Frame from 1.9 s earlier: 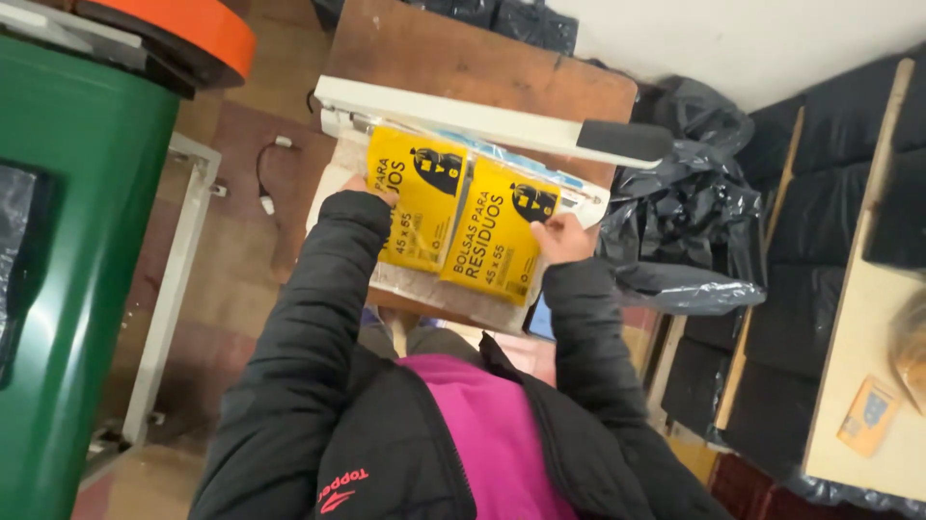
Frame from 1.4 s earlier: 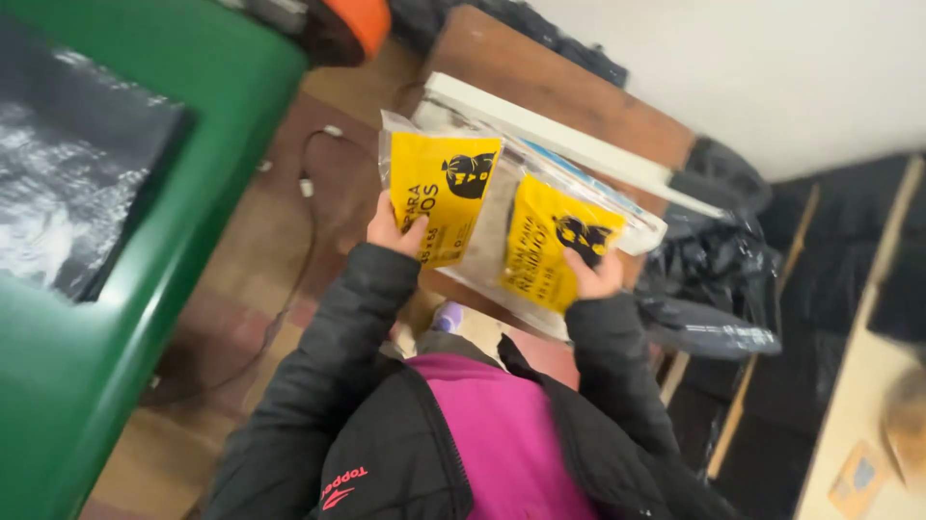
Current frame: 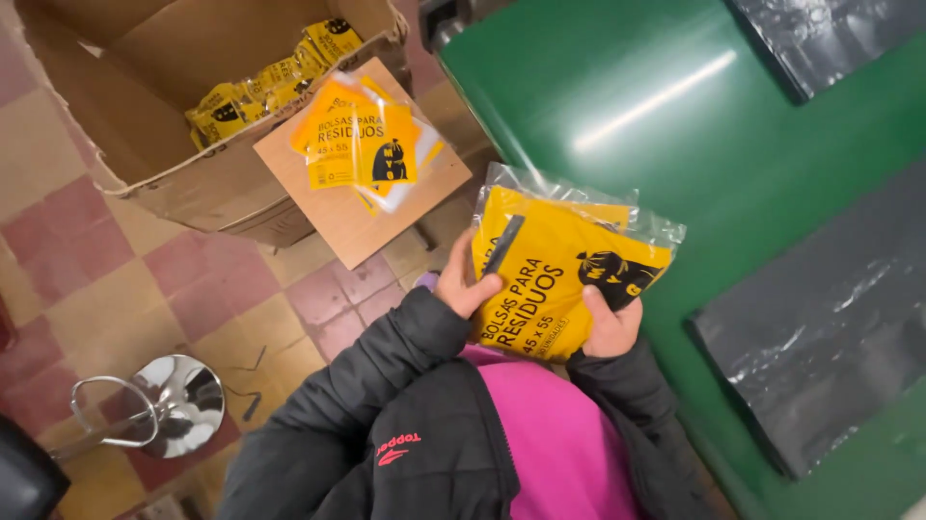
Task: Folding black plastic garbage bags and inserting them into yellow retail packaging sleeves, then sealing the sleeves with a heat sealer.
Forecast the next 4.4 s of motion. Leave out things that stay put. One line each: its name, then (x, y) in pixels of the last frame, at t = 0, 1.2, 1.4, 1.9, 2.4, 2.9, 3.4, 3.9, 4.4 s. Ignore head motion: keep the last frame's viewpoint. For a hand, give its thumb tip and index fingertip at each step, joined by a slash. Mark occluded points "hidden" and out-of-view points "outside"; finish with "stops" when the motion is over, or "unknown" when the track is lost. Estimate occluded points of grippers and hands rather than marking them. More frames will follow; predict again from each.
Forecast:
yellow garbage bag pack: (564, 282) (214, 144) hidden hidden hidden hidden hidden hidden hidden
stack of black garbage bags: (825, 32) (825, 32) (825, 32) (825, 32) outside (724, 107) (688, 143) (674, 136) (686, 156)
left hand: (501, 280)/(482, 225) (164, 160)/(143, 151) (219, 113)/(216, 113) (576, 138)/(586, 127) (623, 122)/(637, 90) (608, 102)/(616, 95) (657, 83)/(657, 73) (633, 76)/(632, 64) (705, 139)/(731, 106)
right hand: (585, 289)/(593, 264) (463, 187)/(461, 175) (483, 182)/(482, 173) (794, 118)/(763, 135) (738, 78)/(739, 76) (699, 232)/(698, 253) (804, 113)/(842, 97) (776, 167)/(795, 146) (702, 101)/(743, 88)

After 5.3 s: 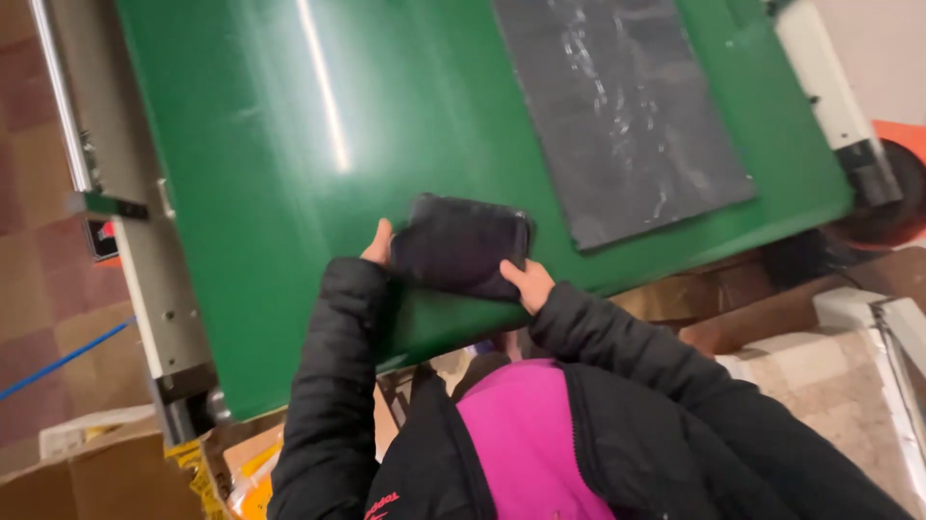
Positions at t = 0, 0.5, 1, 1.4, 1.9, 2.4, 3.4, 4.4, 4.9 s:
stack of black garbage bags: (460, 248) (428, 248) stops
stack of black garbage bags: (619, 94) (595, 91) (637, 87) (608, 105) (587, 103) (617, 140) (613, 156) (644, 156) (629, 185)
yellow packaging sleeve: (302, 488) (302, 488) (302, 488) (302, 488) (302, 488) (302, 488) (302, 488) (302, 488) (317, 507)
left hand: (399, 227)/(424, 243) (537, 228)/(530, 206) (617, 233)/(618, 215) (567, 107)/(556, 104) (529, 108)/(519, 110) (507, 126)/(495, 123) (596, 224)/(590, 222) (640, 228)/(622, 205) (339, 449)/(320, 468)
right hand: (502, 275)/(491, 275) (707, 187)/(753, 172) (761, 161)/(778, 121) (704, 18)/(713, 18) outside (724, 135)/(713, 117) (619, 220)/(612, 166) (655, 140)/(650, 121) unknown

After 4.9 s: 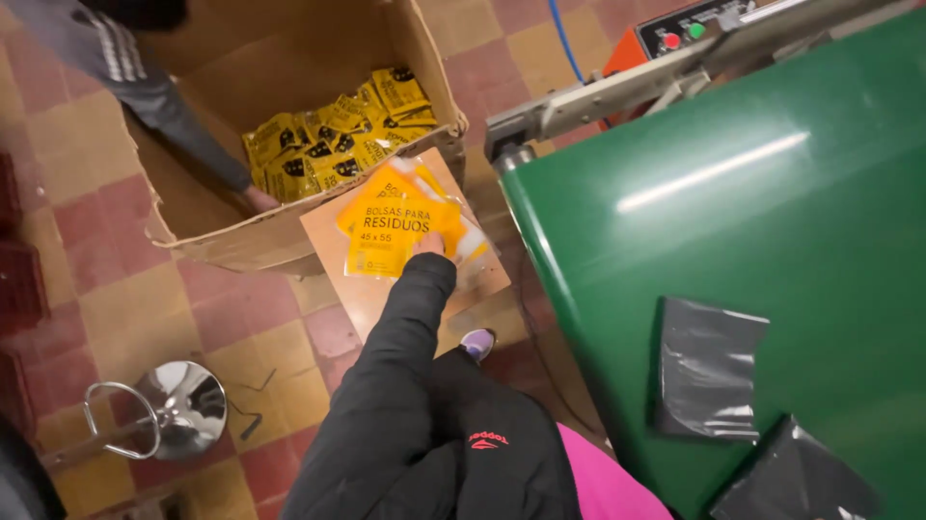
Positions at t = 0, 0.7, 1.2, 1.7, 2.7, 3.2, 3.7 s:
stack of black garbage bags: (709, 370) (709, 370) (709, 370) (709, 370) (709, 370) (709, 370) (719, 396)
yellow packaging sleeve: (401, 235) (819, 344) (853, 462) outside (887, 506) outside outside
left hand: (458, 254)/(441, 238) (802, 421)/(817, 424) (787, 513)/(788, 504) outside (718, 509)/(724, 505) outside (747, 364)/(768, 342)

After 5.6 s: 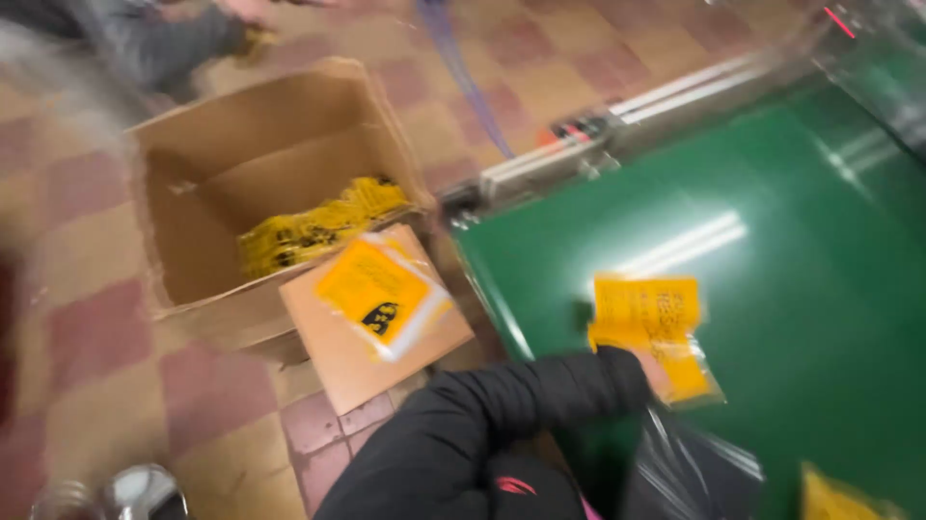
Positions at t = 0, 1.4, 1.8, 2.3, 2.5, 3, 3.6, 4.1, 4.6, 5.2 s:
stack of black garbage bags: (692, 469) (631, 451) (626, 449) outside outside hidden hidden hidden hidden hidden
yellow packaging sleeve: (846, 498) (846, 498) (846, 498) (846, 498) (846, 498) outside outside outside (753, 381) (632, 409)
yellow packaging sleeve: (651, 335) (701, 353) (695, 358) (713, 484) outside (717, 401) (606, 388) (603, 386) (576, 327) (639, 360)
yellow packaging sleeve: hidden hidden hidden (710, 359) (709, 377) (435, 292) (399, 295) (395, 304) stops
left hand: (652, 393)/(649, 385) (664, 405)/(686, 381) (636, 360)/(636, 354) (692, 354)/(704, 325) (691, 344)/(703, 339) (405, 285)/(404, 282) (411, 291)/(400, 280) (641, 414)/(644, 408) (652, 361)/(667, 365) (555, 407)/(555, 394)
right hand: outside/(704, 500) (689, 448)/(704, 441) (722, 434)/(715, 441) outside outside (819, 459)/(779, 432) outside outside (779, 470)/(791, 471) (679, 472)/(693, 474)

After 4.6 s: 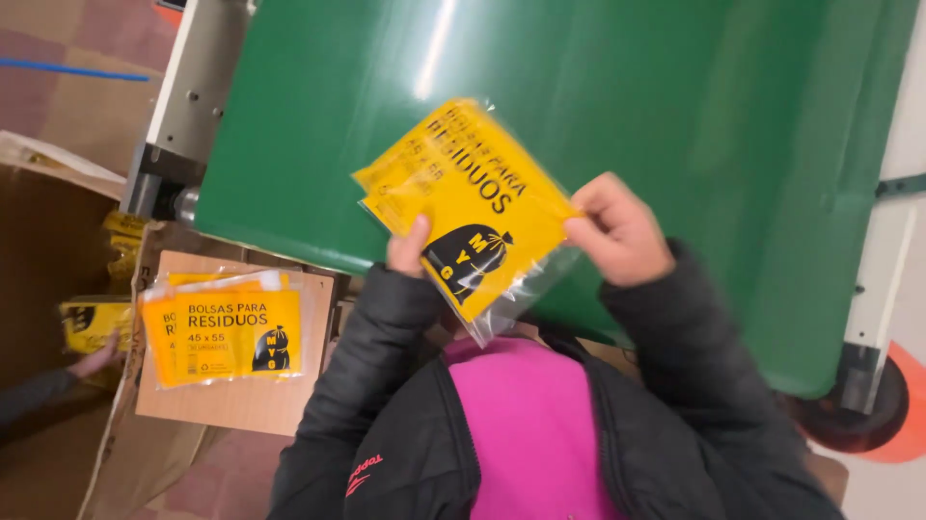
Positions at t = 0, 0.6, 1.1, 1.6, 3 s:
yellow packaging sleeve: (470, 214) (449, 276) (488, 307) (599, 231) (548, 217)
yellow packaging sleeve: (383, 207) (449, 189) (510, 173) hidden hidden
left hand: (429, 218)/(451, 198) (422, 292)/(417, 277) (444, 217)/(475, 177) (527, 216)/(534, 187) (566, 254)/(559, 169)
right hand: (570, 224)/(578, 217) (516, 285)/(526, 275) (556, 305)/(561, 278) (704, 184)/(704, 177) (619, 189)/(619, 185)

